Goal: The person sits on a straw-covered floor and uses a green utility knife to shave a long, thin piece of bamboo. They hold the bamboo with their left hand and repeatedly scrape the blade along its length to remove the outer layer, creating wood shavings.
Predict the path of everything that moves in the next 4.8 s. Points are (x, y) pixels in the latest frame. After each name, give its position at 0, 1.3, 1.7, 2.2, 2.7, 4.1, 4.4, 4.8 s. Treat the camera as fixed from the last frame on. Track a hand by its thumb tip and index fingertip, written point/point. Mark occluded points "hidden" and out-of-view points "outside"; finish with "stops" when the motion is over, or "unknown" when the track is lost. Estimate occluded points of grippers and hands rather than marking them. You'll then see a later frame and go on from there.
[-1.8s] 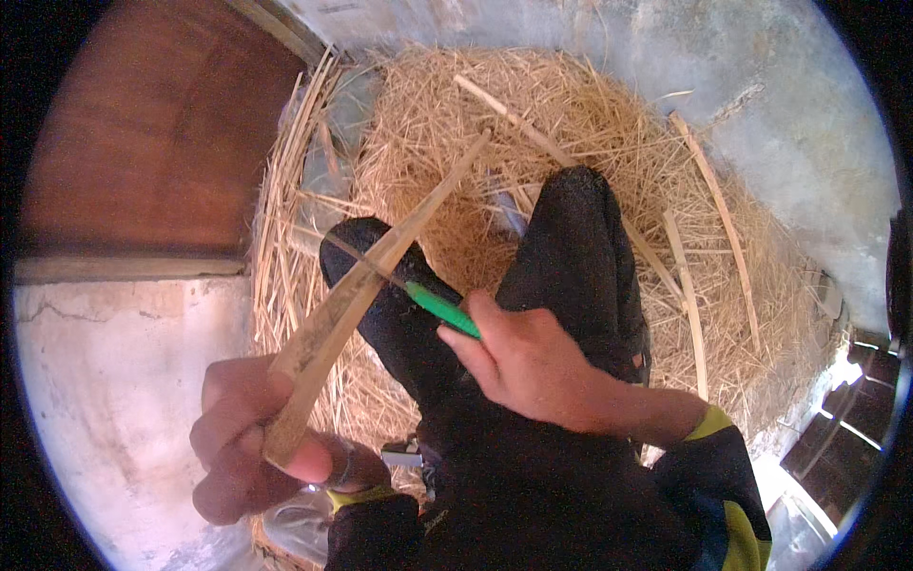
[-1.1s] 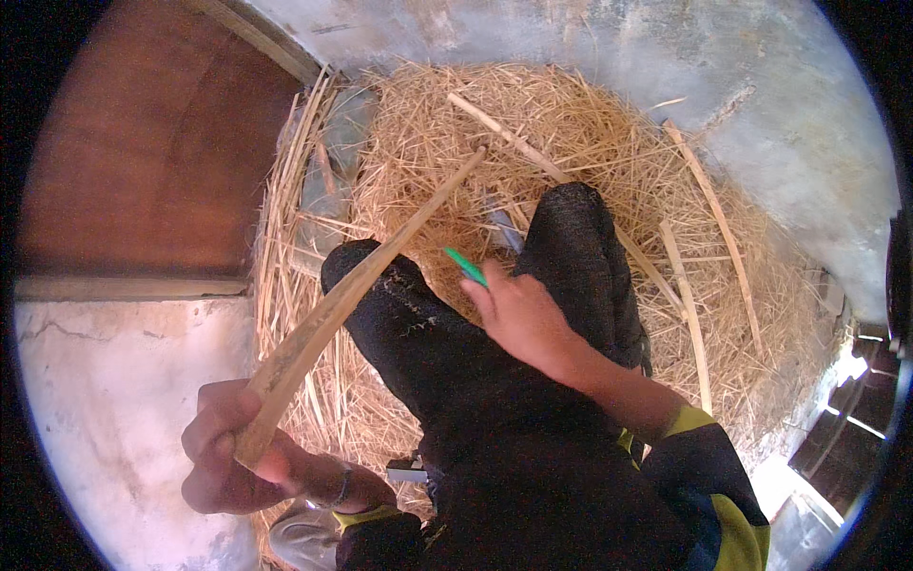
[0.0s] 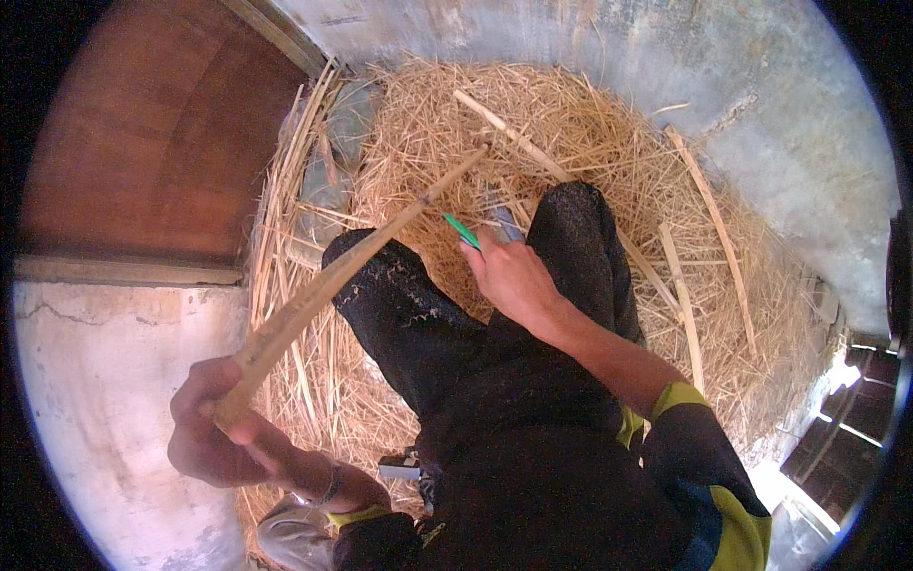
long bamboo strip: (349, 264) (344, 260) (345, 255) (342, 262) (388, 280) (404, 277) (402, 281) (395, 296)
green utility knife: (456, 227) (402, 259) (429, 232) (478, 212) (476, 249) (464, 265) (472, 258) (454, 258)
left hand: (239, 437)/(216, 380) (204, 399)/(196, 375) (199, 400)/(186, 368) (218, 414)/(195, 366) (354, 485)/(306, 447) (378, 486)/(337, 466) (373, 485)/(328, 466) (381, 487)/(359, 479)
right hand: (464, 251)/(480, 244) (426, 281)/(445, 281) (435, 260)/(452, 262) (482, 229)/(490, 236) (476, 278)/(492, 280) (485, 268)/(499, 261) (485, 256)/(501, 254) (465, 282)/(479, 283)

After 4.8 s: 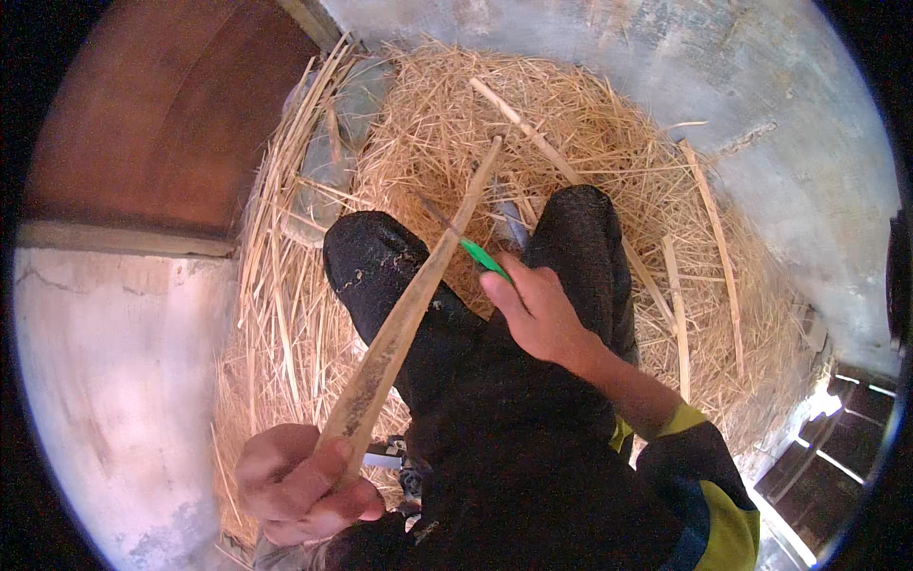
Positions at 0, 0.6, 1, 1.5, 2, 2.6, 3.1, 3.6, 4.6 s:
long bamboo strip: (421, 290) (426, 297) (433, 305) (442, 285) (436, 289) (423, 288) (411, 283) (348, 276) (286, 269)
green utility knife: (475, 251) (492, 291) (482, 357) (507, 260) (475, 284) (470, 360) (486, 255) (532, 234) (535, 263)
left hand: (393, 494)/(371, 486) (399, 491)/(383, 485) (415, 492)/(405, 494) (393, 477)/(401, 485) (399, 484)/(389, 483) (396, 485)/(359, 476) (375, 479)/(330, 457) (296, 361)/(211, 396) (189, 372)/(132, 334)
right hand: (485, 278)/(496, 280) (492, 333)/(516, 329) (489, 376)/(520, 362) (499, 287)/(522, 287) (491, 291)/(509, 287) (482, 356)/(502, 337) (481, 284)/(498, 280) (534, 250)/(542, 264) (538, 288)/(537, 296)

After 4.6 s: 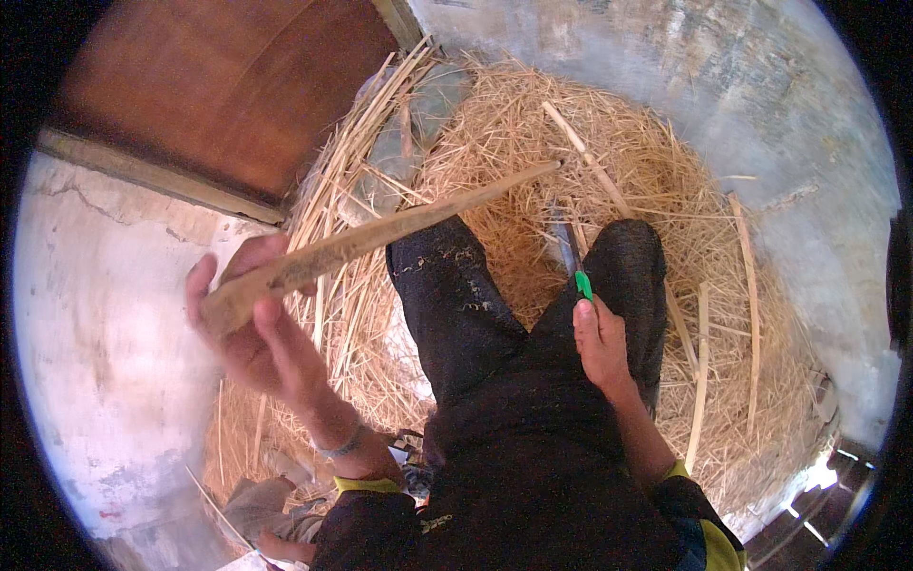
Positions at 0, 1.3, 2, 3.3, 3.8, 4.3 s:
long bamboo strip: (378, 233) (457, 267) (469, 288) (479, 271) (484, 289) (491, 272)
green utility knife: (582, 283) (465, 320) (438, 371) (564, 277) (455, 405) (473, 351)
left hand: (259, 305)/(199, 259) (369, 386)/(298, 358) (448, 404)/(373, 372) (463, 405)/(387, 358) (434, 437)/(316, 400) (412, 421)/(304, 387)
right hand: (581, 306)/(578, 314) (474, 362)/(492, 342) (466, 426)/(499, 403) (571, 317)/(585, 314) (484, 443)/(509, 414) (510, 385)/(537, 365)

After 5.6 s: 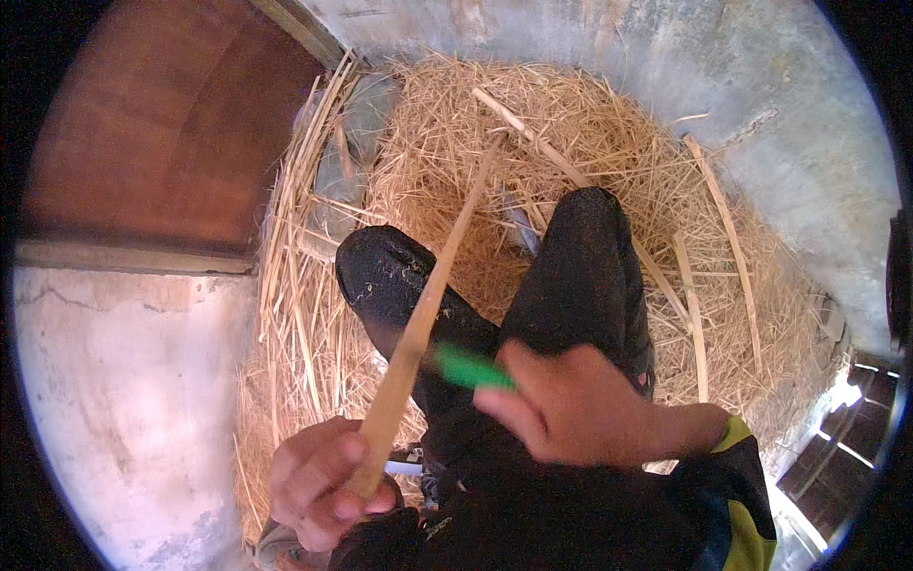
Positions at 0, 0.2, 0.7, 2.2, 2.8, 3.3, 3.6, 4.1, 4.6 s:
long bamboo strip: (429, 300) (413, 303) (440, 299) (383, 310) (390, 293) (365, 277) (368, 289) (373, 279) (379, 278)
green utility knife: (456, 364) (482, 318) (463, 389) (477, 269) (468, 266) (404, 308) (404, 332) (406, 306) (432, 297)
left hand: (389, 473)/(331, 489) (364, 513)/(317, 476) (373, 517)/(354, 478) (304, 459)/(322, 431) (303, 471)/(308, 414) (254, 443)/(252, 378) (260, 444)/(268, 377) (246, 406)/(251, 371) (251, 405)/(259, 365)
right hand: (495, 371)/(526, 360) (500, 352)/(520, 338) (489, 385)/(516, 371) (469, 311)/(500, 300) (466, 289)/(493, 291) (428, 322)/(453, 311) (420, 350)/(444, 330) (416, 335)/(443, 320) (441, 321)/(465, 312)

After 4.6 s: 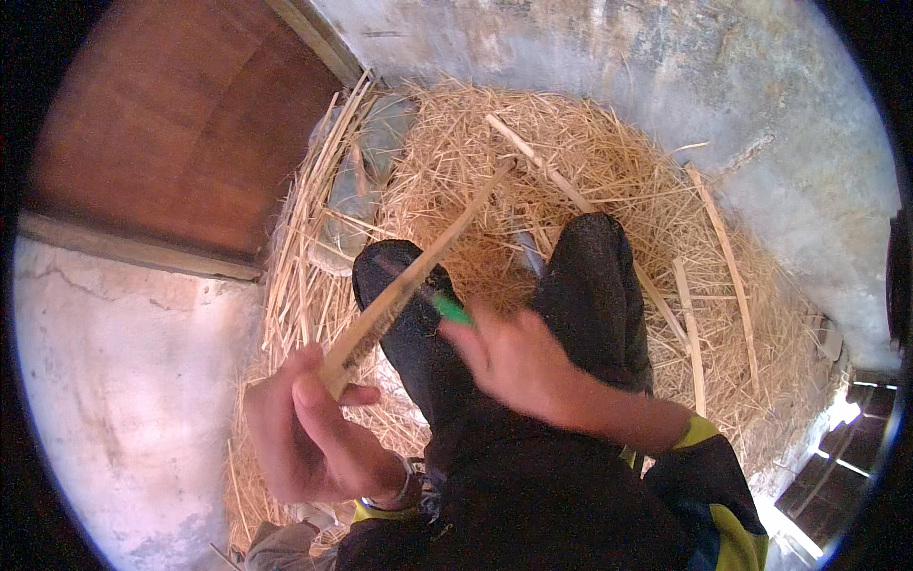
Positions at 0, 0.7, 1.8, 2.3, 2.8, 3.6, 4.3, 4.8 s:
long bamboo strip: (411, 278) (437, 293) (422, 280) (403, 279) (383, 265) (389, 271) (389, 274) (394, 267)
green utility knife: (447, 307) (462, 347) (464, 277) (452, 269) (430, 252) (445, 241) (411, 284) (476, 233)
left hand: (282, 386)/(287, 352) (383, 438)/(381, 429) (317, 418)/(329, 401) (285, 410)/(283, 359) (229, 372)/(240, 340) (241, 383)/(254, 341) (254, 370)/(247, 330) (251, 368)/(237, 326)
right hand: (454, 330)/(477, 323) (481, 355)/(509, 347) (460, 301)/(482, 303) (460, 277)/(478, 286) (435, 269)/(453, 275) (461, 256)/(474, 249) (433, 305)/(443, 296) (472, 255)/(480, 248)

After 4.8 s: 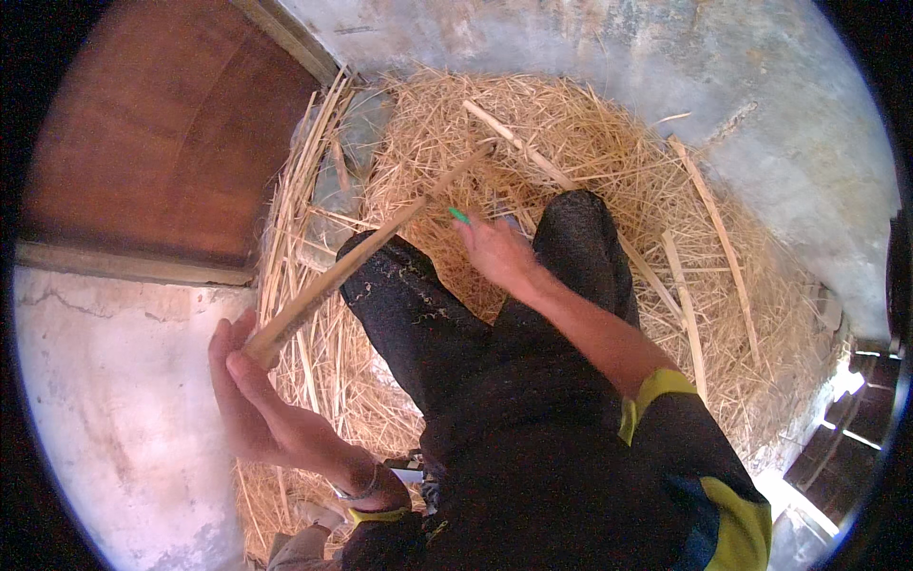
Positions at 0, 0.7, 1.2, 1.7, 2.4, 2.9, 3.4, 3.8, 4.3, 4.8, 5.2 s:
long bamboo strip: (362, 251) (356, 249) (339, 251) (352, 254) (368, 240) (364, 234) (338, 238) (347, 235) (333, 242) (346, 217) (342, 209)
green utility knife: (458, 216) (448, 206) (437, 200) (403, 258) (541, 348) (550, 341) stops
large steel knife: (514, 224) (514, 224) (514, 224) (514, 224) (514, 224) (514, 224) (491, 231) (517, 246) (521, 150) (462, 211) (457, 203)
left hand: (228, 361)/(216, 321) (232, 360)/(211, 318) (231, 341)/(207, 306) (238, 354)/(224, 321) (240, 350)/(223, 317) (234, 342)/(224, 310) (226, 341)/(207, 309) (224, 326)/(213, 293) (215, 313)/(198, 286) (200, 299)/(185, 278) (193, 281)/(182, 266)
right hand: (452, 238)/(460, 230) (450, 226)/(467, 217) (439, 213)/(450, 211) (415, 273)/(427, 256) (530, 345)/(553, 335) (550, 244)/(553, 240) (531, 272)/(537, 268) (528, 281)/(534, 278) (561, 172)/(553, 149) (479, 240)/(494, 241) (483, 230)/(493, 231)

